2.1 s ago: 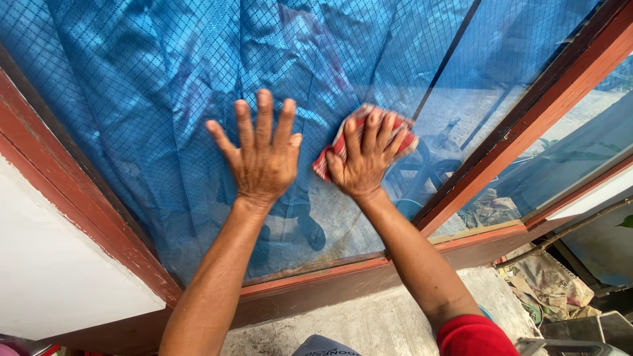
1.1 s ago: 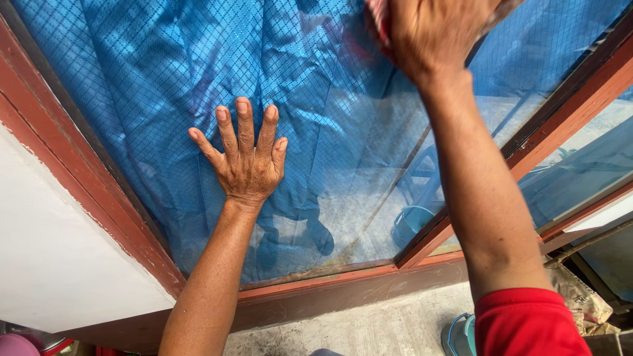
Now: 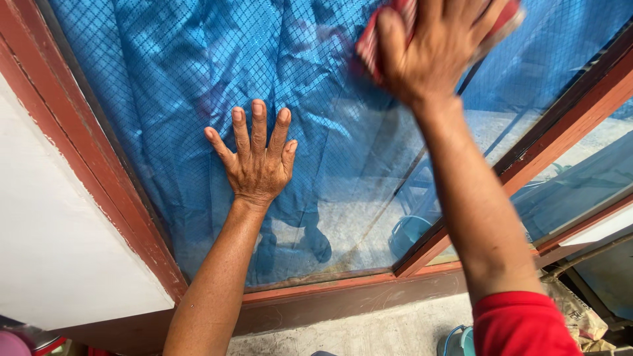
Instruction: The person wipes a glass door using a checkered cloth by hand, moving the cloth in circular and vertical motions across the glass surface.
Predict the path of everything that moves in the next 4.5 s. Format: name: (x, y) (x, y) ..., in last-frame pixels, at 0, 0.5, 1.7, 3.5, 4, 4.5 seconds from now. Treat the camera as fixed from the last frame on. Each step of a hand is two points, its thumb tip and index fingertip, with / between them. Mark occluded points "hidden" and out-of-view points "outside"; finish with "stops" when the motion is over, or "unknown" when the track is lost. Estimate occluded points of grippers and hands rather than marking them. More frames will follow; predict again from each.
red and white checkered cloth: (435, 25) (400, 77) (399, 39) (354, 160) (386, 45) (368, 50)
left hand: (294, 141)/(285, 113) (292, 143)/(284, 116) (294, 143)/(285, 114) (259, 137)/(246, 108) (246, 140)/(235, 109) (246, 140)/(236, 109)
right hand: (391, 22)/outside (356, 81)/(386, 36) (351, 37)/outside (316, 173)/(327, 139) (335, 59)/(363, 2) (320, 54)/(343, 13)

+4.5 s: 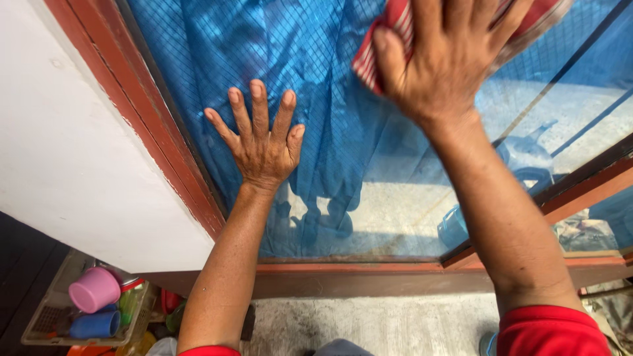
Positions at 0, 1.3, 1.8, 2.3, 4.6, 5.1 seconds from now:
red and white checkered cloth: (450, 25) (424, 27) (378, 115) outside (249, 87) (231, 79)
left hand: (300, 125)/(291, 93) (295, 127)/(283, 94) (297, 127)/(287, 93) (216, 100)/(206, 67) (145, 95)/(119, 63) (119, 97)/(121, 69)
right hand: (390, 31)/outside (358, 43)/outside (321, 133)/(337, 85) outside (199, 109)/(198, 47) unknown

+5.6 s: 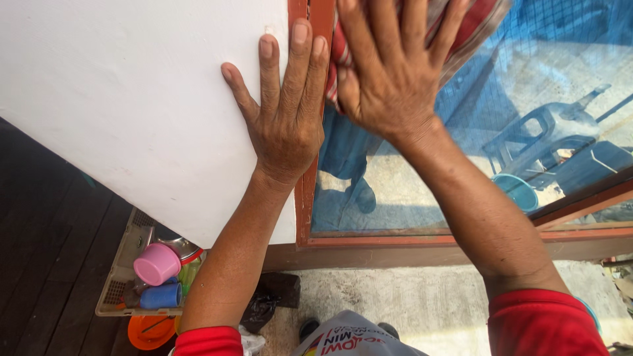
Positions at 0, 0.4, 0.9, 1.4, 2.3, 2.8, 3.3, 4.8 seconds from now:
red and white checkered cloth: (410, 35) (374, 129) (384, 109) (383, 109) (381, 109) (394, 17) (372, 127) (382, 146)
left hand: (303, 76)/(323, 42) (306, 100)/(319, 73) (303, 113)/(319, 87) (324, 130)/(322, 99) (418, 119)/(400, 87) (435, 29)/outside (406, 131)/(387, 101) (407, 141)/(382, 122)
right hand: (350, 57)/outside (328, 146)/(329, 111) (335, 132)/(335, 89) unknown

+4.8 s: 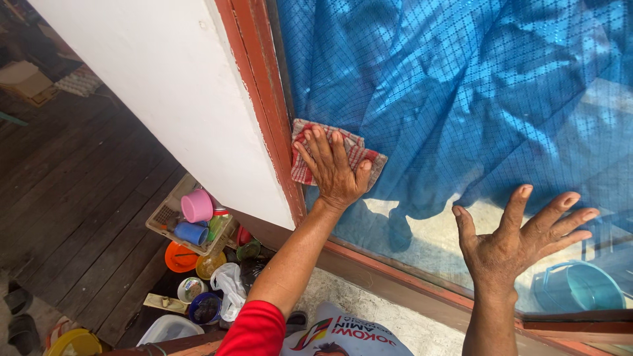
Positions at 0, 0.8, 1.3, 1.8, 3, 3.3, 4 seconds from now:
red and white checkered cloth: (334, 156) (350, 90) (337, 134) (344, 21) (356, 31) (341, 129) (359, 48)
left hand: (367, 160)/(334, 133) (400, 94)/(358, 46) (373, 138)/(339, 105) (407, 10)/outside (417, 28)/outside (382, 142)/(347, 105) (420, 38)/outside
right hand: (457, 216)/(519, 192) (467, 194)/(531, 170) (454, 191)/(523, 159) (449, 195)/(525, 159) (448, 194)/(527, 159) (447, 193)/(526, 160) (473, 196)/(540, 162)

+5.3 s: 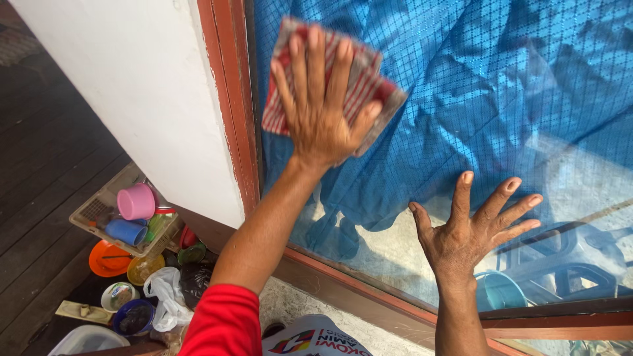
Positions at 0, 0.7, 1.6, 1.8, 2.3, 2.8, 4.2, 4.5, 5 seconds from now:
red and white checkered cloth: (328, 87) (311, 56) (328, 132) (359, 79) (344, 150) (386, 104) (425, 97) (392, 158) (406, 156)
left hand: (381, 97)/(349, 37) (362, 67)/(324, 2) (369, 140)/(337, 99) (405, 88)/(371, 31) (378, 164)/(352, 129) (430, 115)/(397, 64) (476, 104)/(441, 45) (426, 171)/(404, 134) (442, 163)/(419, 123)
right hand: (409, 209)/(465, 175) (411, 206)/(466, 174) (439, 208)/(493, 181) (442, 211)/(499, 181) (440, 212)/(498, 180) (442, 211)/(499, 182) (470, 222)/(524, 196) (471, 222)/(527, 197) (473, 225)/(520, 196)

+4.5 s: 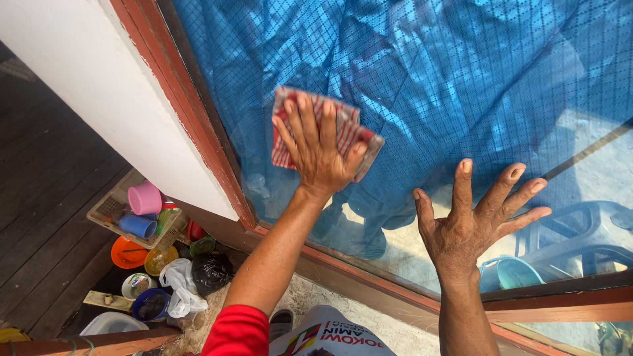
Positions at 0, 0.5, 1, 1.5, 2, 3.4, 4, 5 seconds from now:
red and white checkered cloth: (322, 133) (327, 129) (343, 109) (333, 165) (359, 82) (380, 134) (381, 148) (387, 197)
left hand: (361, 145)/(328, 107) (369, 134)/(330, 93) (391, 118)/(352, 69) (370, 171)/(340, 140) (410, 92)/(364, 38) (426, 150)/(397, 106) (426, 155)/(395, 113) (419, 203)/(392, 174)
right hand: (416, 195)/(464, 164) (417, 198)/(460, 165) (437, 202)/(488, 172) (437, 203)/(487, 173) (437, 204)/(487, 173) (439, 204)/(488, 173) (455, 211)/(506, 182) (485, 224)/(533, 194)

